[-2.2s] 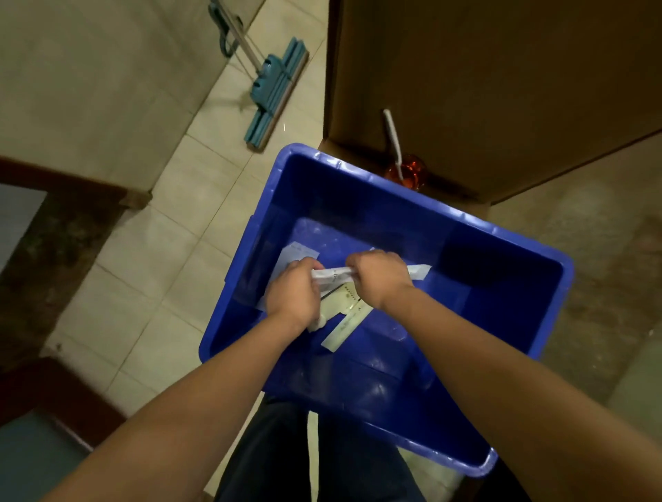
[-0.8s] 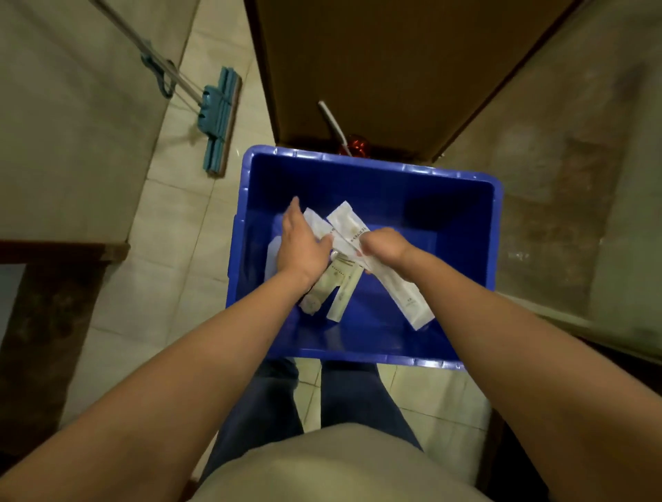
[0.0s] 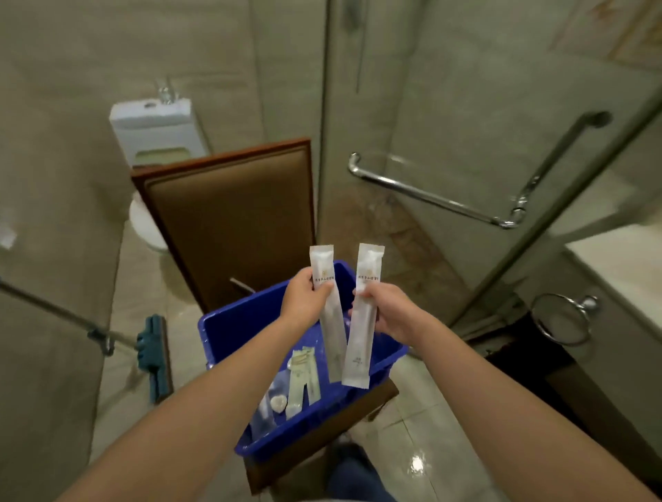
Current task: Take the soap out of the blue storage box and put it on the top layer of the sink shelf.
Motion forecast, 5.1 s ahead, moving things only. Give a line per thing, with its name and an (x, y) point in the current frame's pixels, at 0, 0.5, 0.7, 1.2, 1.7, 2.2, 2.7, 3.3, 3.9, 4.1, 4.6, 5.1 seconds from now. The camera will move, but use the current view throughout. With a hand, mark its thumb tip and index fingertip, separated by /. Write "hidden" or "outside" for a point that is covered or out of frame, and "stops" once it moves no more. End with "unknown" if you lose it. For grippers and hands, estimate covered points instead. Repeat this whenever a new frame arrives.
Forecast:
long white sachet: (330, 314) (493, 323) (592, 348) outside outside outside outside outside outside outside outside outside
long white sachet: (363, 316) (547, 342) (661, 381) outside outside outside outside outside outside outside outside outside
left hand: (331, 279)/(330, 274) (503, 283)/(505, 275) (602, 304)/(608, 309) outside outside outside outside outside outside outside outside outside
right hand: (357, 294)/(350, 293) (538, 314)/(529, 303) (646, 339)/(627, 328) outside outside outside outside outside outside outside outside outside

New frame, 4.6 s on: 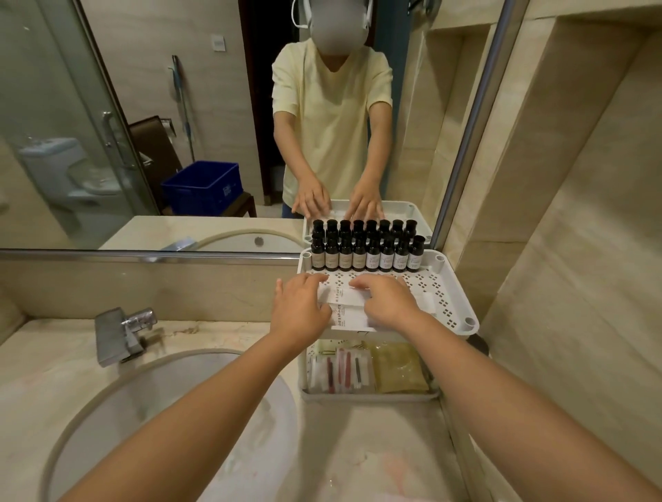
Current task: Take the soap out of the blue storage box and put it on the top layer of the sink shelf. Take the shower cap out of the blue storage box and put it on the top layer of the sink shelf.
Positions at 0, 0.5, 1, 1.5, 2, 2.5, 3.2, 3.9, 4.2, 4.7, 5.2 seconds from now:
left hand: (324, 299)/(325, 271) (282, 314)/(277, 281) outside unknown
right hand: (379, 297)/(351, 278) (322, 292)/(303, 271) (46, 434)/(36, 385) unknown

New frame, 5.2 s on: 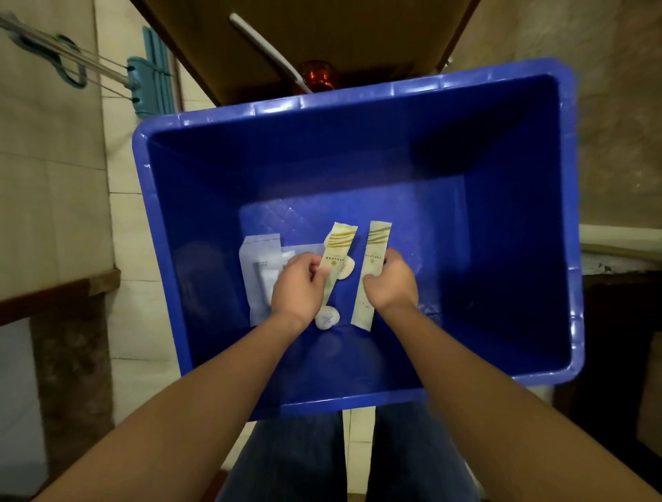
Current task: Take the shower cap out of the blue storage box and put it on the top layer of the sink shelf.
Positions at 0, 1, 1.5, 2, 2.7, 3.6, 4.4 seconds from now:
pale yellow striped packet: (333, 261) outside outside hidden hidden hidden hidden
pale yellow striped packet: (370, 275) outside outside hidden hidden hidden hidden
left hand: (326, 265)/(325, 268) outside outside unknown
right hand: (373, 273)/(374, 264) outside outside unknown

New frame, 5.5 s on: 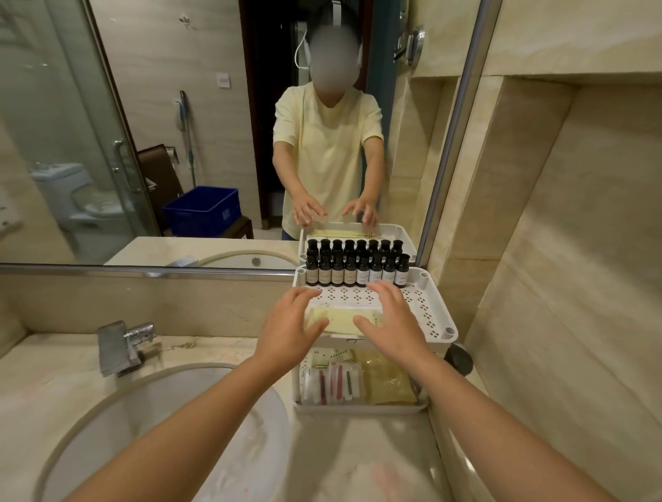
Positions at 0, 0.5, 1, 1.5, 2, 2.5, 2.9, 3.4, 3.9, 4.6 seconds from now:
left hand: (328, 315)/(321, 286) (174, 361)/(169, 334) outside unknown
right hand: (354, 315)/(365, 282) (209, 359)/(212, 317) outside unknown

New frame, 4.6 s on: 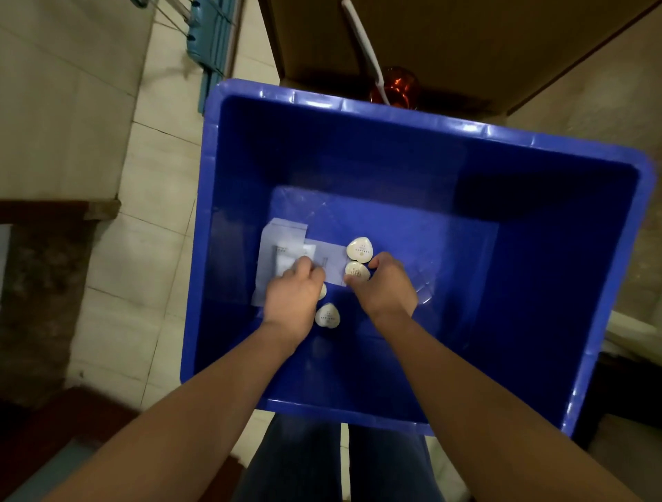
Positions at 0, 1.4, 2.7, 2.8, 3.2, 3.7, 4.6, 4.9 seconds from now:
white heart-shaped soap: (317, 290) (442, 348) hidden hidden hidden hidden hidden hidden
white heart-shaped soap: (357, 273) (549, 360) hidden hidden hidden hidden hidden hidden
left hand: (300, 292)/(314, 270) (473, 324)/(461, 352) unknown
right hand: (350, 271)/(370, 270) (554, 318)/(504, 343) unknown

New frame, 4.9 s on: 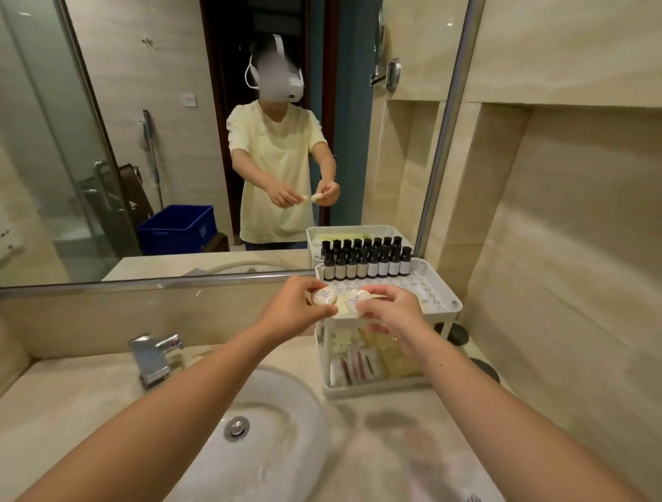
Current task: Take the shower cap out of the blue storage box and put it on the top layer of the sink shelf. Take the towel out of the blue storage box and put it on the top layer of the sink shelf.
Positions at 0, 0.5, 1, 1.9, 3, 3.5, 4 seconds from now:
white heart-shaped soap: (325, 297) (337, 277) (335, 283) (326, 281) hidden hidden hidden
white heart-shaped soap: (360, 301) (358, 276) (349, 283) (335, 280) hidden hidden hidden
left hand: (340, 311)/(332, 292) (347, 283)/(338, 276) (334, 282)/(334, 273) (332, 276)/(326, 265) outside unknown
right hand: (357, 308)/(360, 289) (357, 275)/(359, 270) (348, 276)/(353, 275) (343, 271)/(339, 269) outside unknown

